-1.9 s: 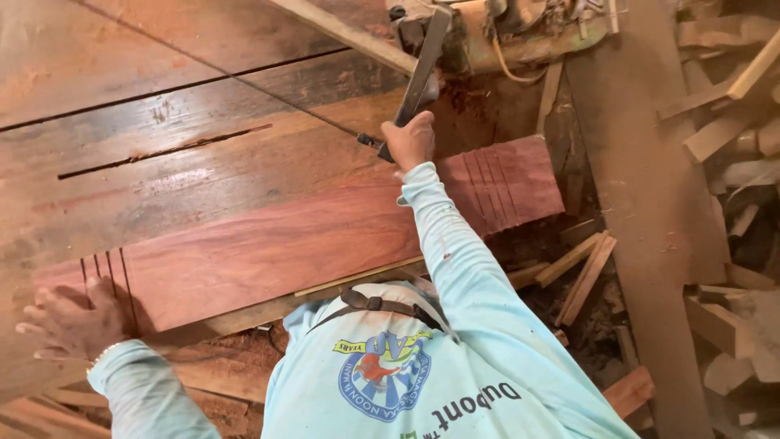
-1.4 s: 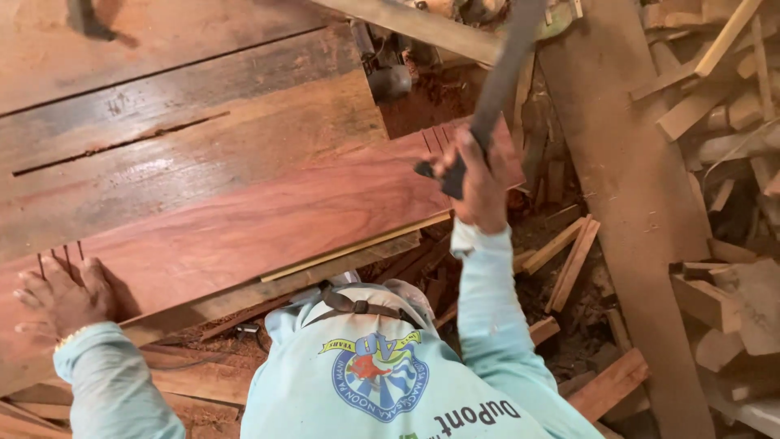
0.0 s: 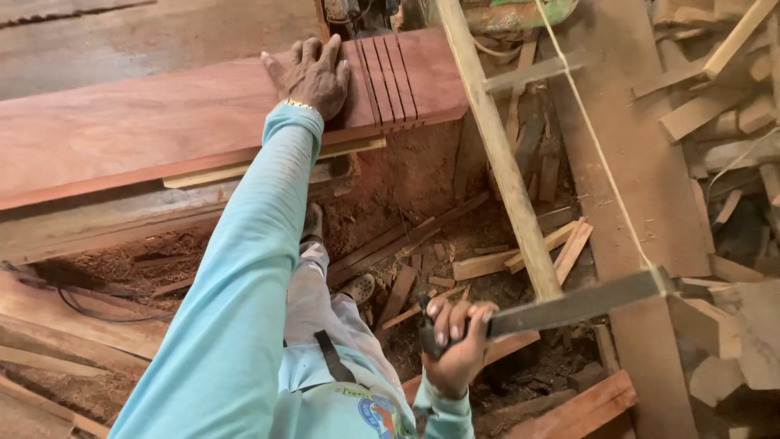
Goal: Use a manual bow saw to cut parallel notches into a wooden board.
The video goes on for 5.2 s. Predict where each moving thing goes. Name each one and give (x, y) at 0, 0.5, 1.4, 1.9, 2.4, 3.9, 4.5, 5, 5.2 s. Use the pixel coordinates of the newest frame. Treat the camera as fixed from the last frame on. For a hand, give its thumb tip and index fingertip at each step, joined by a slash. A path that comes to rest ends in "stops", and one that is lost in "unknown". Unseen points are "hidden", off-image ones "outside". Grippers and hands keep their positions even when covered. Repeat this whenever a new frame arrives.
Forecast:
wooden-framed bow saw: (490, 128) (482, 121) (481, 102) (453, 44) (479, 114) (478, 109) (480, 119) (462, 6) outside
reddish notched wooden board: (183, 124) (183, 121) (195, 123) (191, 115) (192, 116) (192, 107) (203, 120) (181, 119) (172, 112)
left hand: (343, 62)/(336, 37) (344, 62)/(338, 38) (344, 60)/(338, 33) (343, 59)/(336, 33) (344, 61)/(336, 35) (343, 56)/(335, 30) (344, 60)/(337, 31) (341, 56)/(330, 29) (341, 54)/(322, 22)
right hand: (490, 311)/(471, 319) (489, 316)/(469, 323) (464, 257)/(471, 242) (437, 173)/(433, 177) (471, 307)/(479, 294) (462, 294)/(472, 287) (474, 311)/(482, 300) (451, 159)/(464, 148) (444, 151)/(470, 129)

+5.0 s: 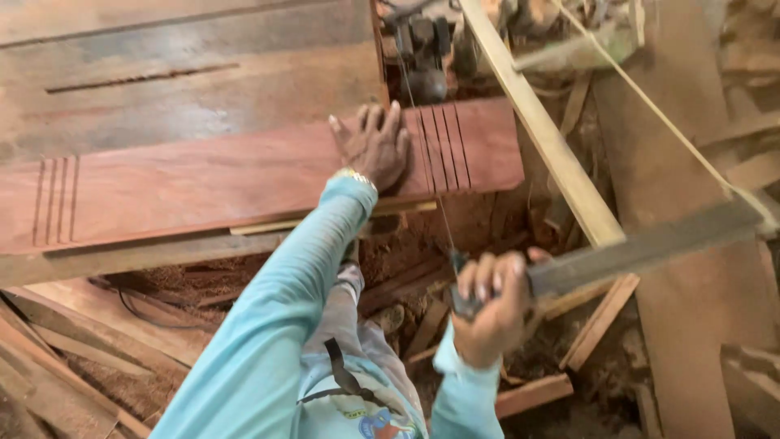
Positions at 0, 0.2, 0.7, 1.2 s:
wooden-framed bow saw: (536, 122) (546, 52) outside outside
reddish notched wooden board: (256, 180) (248, 173) (227, 186) (209, 179)
left hand: (405, 130)/(396, 103) (405, 129)/(390, 97) (385, 232)/(401, 219) outside/(3, 164)
right hand: (513, 262)/(527, 251) (517, 284)/(544, 263) (409, 8)/(402, 14) (331, 27)/(343, 42)

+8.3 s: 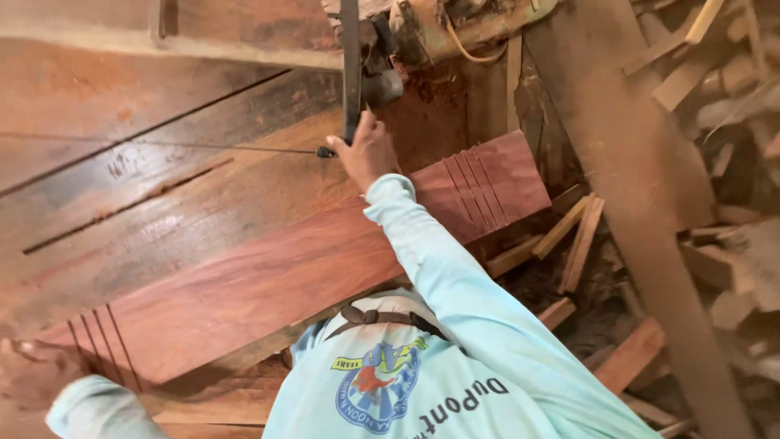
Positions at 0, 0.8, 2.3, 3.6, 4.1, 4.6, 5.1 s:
wooden-framed bow saw: (183, 51) (591, 150) (646, 279) (611, 252) (607, 231) (606, 236) (597, 246)
reddish notched wooden board: (299, 266) (307, 281) (320, 301) (350, 289) (352, 286) (360, 277) (359, 274)
left hand: (54, 399)/(34, 390) (294, 252)/(278, 231) (458, 205)/(440, 179) (461, 206)/(449, 179) (459, 204)/(448, 177) (455, 201)/(444, 174) (455, 200)/(443, 172)
right hand: (327, 135)/(365, 116) (629, 291)/(611, 275) (649, 412)/(644, 402) (622, 420)/(628, 409) (582, 337)/(582, 342) (577, 320)/(565, 316) (590, 390)/(588, 382)

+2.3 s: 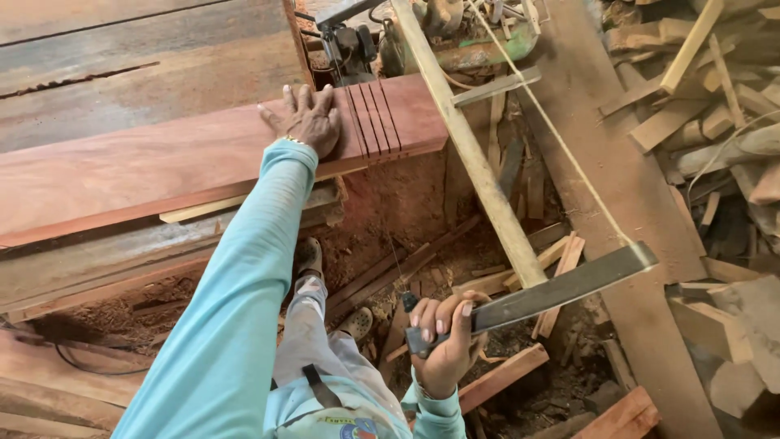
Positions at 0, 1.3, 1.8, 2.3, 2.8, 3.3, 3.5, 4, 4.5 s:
wooden-framed bow saw: (461, 132) (465, 147) (458, 119) (459, 126) (470, 162) (480, 190) (465, 158) (476, 181) (475, 181)
reddish notched wooden board: (171, 165) (203, 157) (208, 157) (219, 151) (221, 150) (224, 154) (224, 147) (219, 149) (218, 152)
right hand: (469, 303)/(466, 292) (462, 340)/(471, 329) (434, 244)/(432, 248) (425, 218)/(418, 218) (445, 316)/(446, 310) (460, 352)/(467, 343) (452, 282)/(443, 272) (468, 347)/(472, 344) (451, 312)/(456, 306)

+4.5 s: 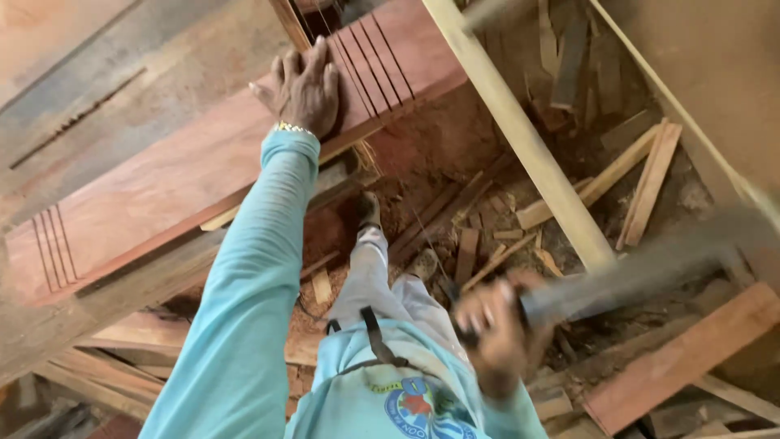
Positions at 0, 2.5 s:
reddish notched wooden board: (225, 156) (173, 150)
left hand: (330, 67)/(320, 40) (277, 42)/(254, 4)
right hand: (503, 287)/(508, 279) (622, 147)/(571, 155)

